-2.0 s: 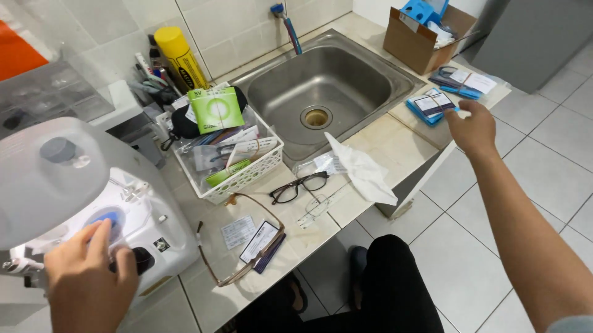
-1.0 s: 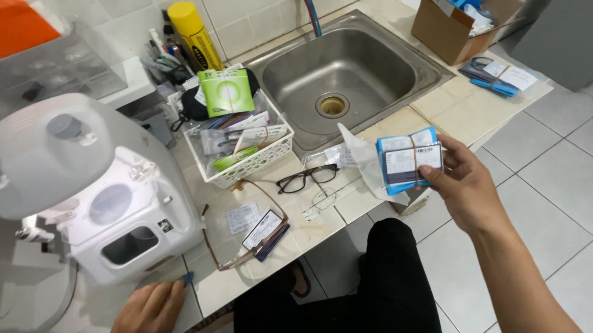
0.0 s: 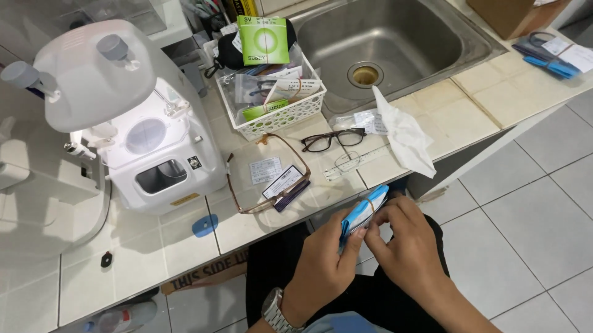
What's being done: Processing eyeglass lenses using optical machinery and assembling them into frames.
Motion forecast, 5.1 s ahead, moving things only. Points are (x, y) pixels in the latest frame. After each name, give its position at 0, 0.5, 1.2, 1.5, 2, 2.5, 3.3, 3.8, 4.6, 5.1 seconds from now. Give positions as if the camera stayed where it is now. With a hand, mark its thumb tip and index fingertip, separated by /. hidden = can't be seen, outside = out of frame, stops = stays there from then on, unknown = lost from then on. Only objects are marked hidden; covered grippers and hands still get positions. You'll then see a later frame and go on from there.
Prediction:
white and navy label card with paper slip: (369, 213) (373, 205) (321, 228) (344, 247) (318, 227) (367, 210) (456, 118) stops
blue lens envelope: hidden hidden hidden hidden hidden hidden hidden (311, 221) (326, 204) (328, 219)
blue lens envelope: (362, 210) (372, 189) (307, 222) (329, 244) (294, 226) (320, 197) (319, 215) (335, 211) (332, 225) (461, 136)
tan rubber band: (370, 205) (380, 189) (331, 163) (311, 152) (279, 134) stops
left hand: (362, 232)/(364, 210) (361, 195)/(365, 188) (305, 218)/(315, 209) (325, 235)/(336, 227) (303, 224)/(310, 217) (330, 205)/(323, 188) (325, 210)/(321, 196) (311, 214)/(324, 207) (306, 221)/(318, 201) (310, 227)/(305, 211)
right hand: (373, 221)/(378, 224) (398, 215)/(408, 217) (438, 195)/(443, 194) (335, 129)/(339, 133) (325, 157)/(322, 145) (371, 205)/(372, 199) (453, 118)/(460, 97) (355, 220)/(357, 201) (364, 222)/(356, 210) (476, 140)/(478, 127)

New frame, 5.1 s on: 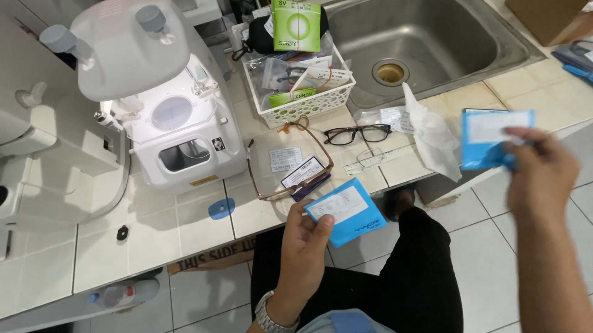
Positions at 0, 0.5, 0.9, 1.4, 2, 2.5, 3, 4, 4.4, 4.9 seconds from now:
blue lens envelope: (346, 212) (333, 241) (350, 255) (363, 255) (300, 248) (310, 254) (300, 262) (106, 300) outside (103, 299)
blue lens envelope: (497, 139) (519, 107) stops
white tissue lens sleeve: hidden hidden hidden hidden (371, 229) (338, 227) (328, 247) (92, 294) (23, 329) (105, 301)
clear round lens: hidden hidden hidden hidden hidden hidden (343, 234) (55, 295) (88, 252) (89, 244)
left hand: (327, 217)/(322, 202) (316, 232)/(317, 206) (371, 285)/(327, 203) (367, 280)/(353, 208) (317, 252)/(326, 218) (320, 233)/(322, 234) (309, 238)/(317, 244) (98, 278)/(114, 263) (39, 314)/(67, 303) (102, 267)/(118, 260)
right hand: (505, 146)/(508, 132) (444, 172)/(432, 168) (354, 236)/(340, 229) (365, 259)/(366, 255) (393, 225)/(390, 220) (368, 224)/(362, 214) (348, 239)/(343, 214) (94, 287)/(79, 296) (92, 237)/(102, 232) (130, 285)/(126, 246)

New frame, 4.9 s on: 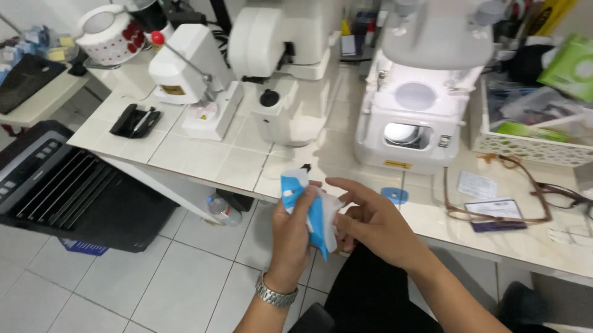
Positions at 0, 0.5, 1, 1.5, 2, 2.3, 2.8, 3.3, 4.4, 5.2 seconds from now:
blue lens envelope: (307, 211) outside outside outside outside outside outside outside hidden hidden
white tissue lens sleeve: (329, 215) outside outside hidden hidden hidden hidden outside hidden hidden
left hand: (316, 187)/(319, 189) outside outside outside outside outside outside outside outside outside/(442, 299)
right hand: (335, 213)/(332, 182) outside outside outside outside outside unknown

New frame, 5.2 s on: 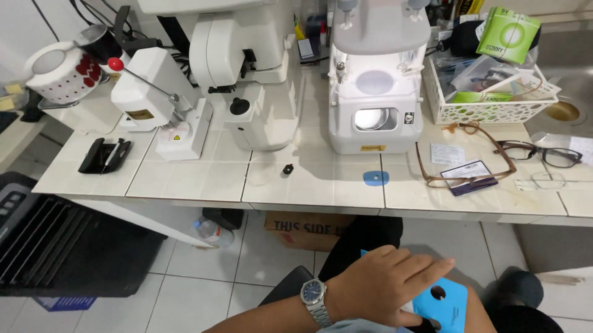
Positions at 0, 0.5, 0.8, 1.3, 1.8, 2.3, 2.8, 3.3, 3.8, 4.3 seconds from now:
blue lens envelope: (437, 304) (303, 195) (311, 189) (270, 182) (307, 180) (295, 247) (280, 213) (275, 204) (232, 197) (250, 192)
white tissue lens sleeve: hidden (447, 252) (421, 270) (432, 274) (403, 266) (345, 231) (297, 169) (299, 167) (263, 163) (277, 144)
small black lens block: (288, 169) (288, 169) (303, 169) (330, 172) stops
left hand: (426, 318)/(449, 259) (306, 223)/(303, 176) (310, 207)/(300, 168) (277, 200)/(256, 166) (308, 200)/(300, 157) (313, 202)/(338, 206) (281, 165)/(294, 175) (288, 163)/(295, 161) (239, 154)/(246, 160) (261, 143)/(270, 146)
right hand: (426, 276)/(425, 246) (465, 258)/(467, 255) (445, 269)/(442, 276) (453, 276)/(449, 273) (410, 261)/(410, 248) (353, 224)/(360, 209) (306, 198)/(305, 192) (312, 155)/(322, 150) (288, 176)/(288, 159) (315, 144)/(315, 127)

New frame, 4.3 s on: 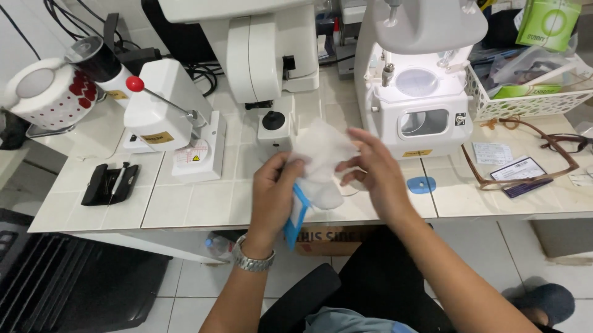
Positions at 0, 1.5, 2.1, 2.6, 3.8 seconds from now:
blue lens envelope: (296, 215) outside outside outside outside
white tissue lens sleeve: (322, 159) outside outside hidden hidden
left hand: (304, 159)/(311, 161) outside outside outside outside
right hand: (362, 155)/(353, 135) outside outside outside outside

